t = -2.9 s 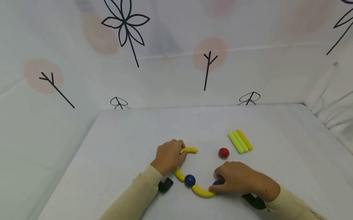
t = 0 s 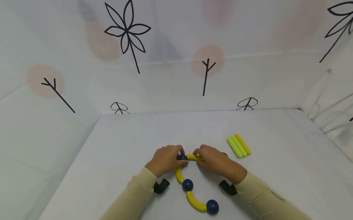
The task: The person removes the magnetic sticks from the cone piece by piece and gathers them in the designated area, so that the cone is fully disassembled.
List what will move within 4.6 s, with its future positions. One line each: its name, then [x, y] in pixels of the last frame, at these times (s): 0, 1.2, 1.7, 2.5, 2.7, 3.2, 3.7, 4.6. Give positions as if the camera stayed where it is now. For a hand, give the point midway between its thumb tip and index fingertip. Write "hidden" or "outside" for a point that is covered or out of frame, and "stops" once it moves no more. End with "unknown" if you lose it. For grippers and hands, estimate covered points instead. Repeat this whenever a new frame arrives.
curved yellow magnetic stick: [194, 157] [198, 137] [197, 140] stops
curved yellow magnetic stick: [179, 174] [179, 174] [179, 174] [179, 174] [179, 174] [185, 172] stops
blue magnetic ball: [182, 159] [183, 159] [182, 159] [182, 160] [183, 159] [193, 158] [195, 159] [225, 153]
blue magnetic ball: [212, 207] [212, 207] [212, 207] [212, 207] [212, 207] [212, 213] [209, 214] [209, 214]
left hand: [191, 160] [191, 161] [191, 161] [191, 160] [192, 160] [198, 159] [197, 163] [196, 166]
right hand: [200, 161] [204, 141] [204, 141] [213, 137] [215, 140] [202, 156] [199, 161] [229, 155]

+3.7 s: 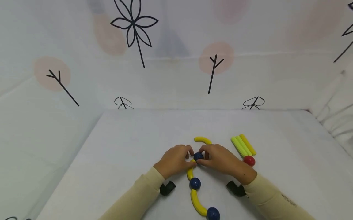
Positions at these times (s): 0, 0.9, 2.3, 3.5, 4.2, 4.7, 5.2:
blue magnetic ball: [199, 158] [230, 153] [231, 159] stops
red magnetic ball: [249, 161] [249, 161] [249, 161] [249, 161] [244, 149] [231, 149] [231, 152]
bunch of straight green and yellow sticks: [243, 145] [243, 145] [250, 142] stops
left hand: [200, 162] [199, 165] [199, 164] [200, 164] [199, 164] [201, 162] [196, 177]
right hand: [203, 160] [234, 155] [235, 162] [273, 171] [242, 153] [231, 149] [235, 145]

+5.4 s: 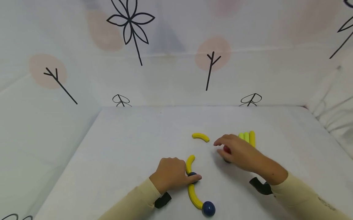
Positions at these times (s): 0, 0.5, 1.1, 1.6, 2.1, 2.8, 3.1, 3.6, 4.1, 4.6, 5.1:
curved yellow magnetic stick: [189, 163] [190, 165] [200, 144] stops
curved yellow magnetic stick: [194, 198] [191, 197] [186, 193] [187, 190] [187, 184] [189, 184] [186, 179] [186, 180] [186, 179] stops
blue magnetic ball: [192, 178] [190, 178] [187, 174] [188, 171] [192, 167] [196, 167] [199, 167] [211, 151] [216, 150] stops
blue magnetic ball: [208, 208] [206, 207] [200, 204] [200, 201] [196, 197] [197, 198] [188, 195] stops
left hand: [195, 179] [193, 181] [191, 177] [193, 174] [197, 170] [196, 179] [195, 177] [194, 176] [194, 176] [194, 176] [196, 174]
right hand: [220, 150] [196, 167] [206, 149] [205, 145] [203, 165] [199, 170] [202, 171] [215, 154] [221, 151] [221, 151] [206, 164]

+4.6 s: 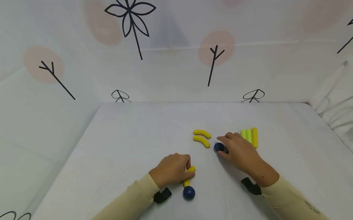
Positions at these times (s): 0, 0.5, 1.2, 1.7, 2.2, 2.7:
curved yellow magnetic stick: [188, 177] [189, 175] [194, 172] [202, 158] [208, 148] hidden
blue magnetic ball: [189, 193] [190, 191] [191, 189] [192, 169] [190, 168] hidden
left hand: [196, 174] [198, 172] [202, 171] [200, 171] [198, 171] unknown
right hand: [224, 148] [208, 162] [206, 170] [214, 161] [216, 153] unknown

